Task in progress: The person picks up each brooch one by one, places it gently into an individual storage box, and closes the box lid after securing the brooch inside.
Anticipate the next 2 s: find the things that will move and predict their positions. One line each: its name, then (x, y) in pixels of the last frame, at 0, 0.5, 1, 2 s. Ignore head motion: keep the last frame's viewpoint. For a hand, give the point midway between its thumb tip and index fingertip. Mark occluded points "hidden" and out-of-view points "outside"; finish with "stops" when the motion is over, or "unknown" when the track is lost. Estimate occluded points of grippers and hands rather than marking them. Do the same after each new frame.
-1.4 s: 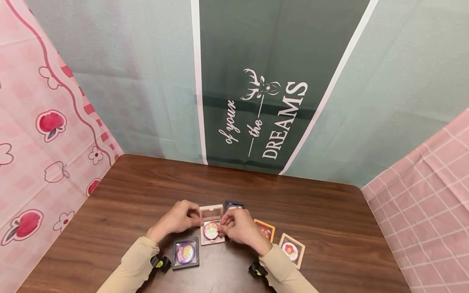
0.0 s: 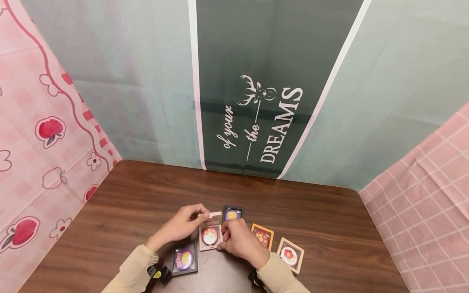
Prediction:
left hand: (212, 220) (213, 234) (213, 244) (212, 252)

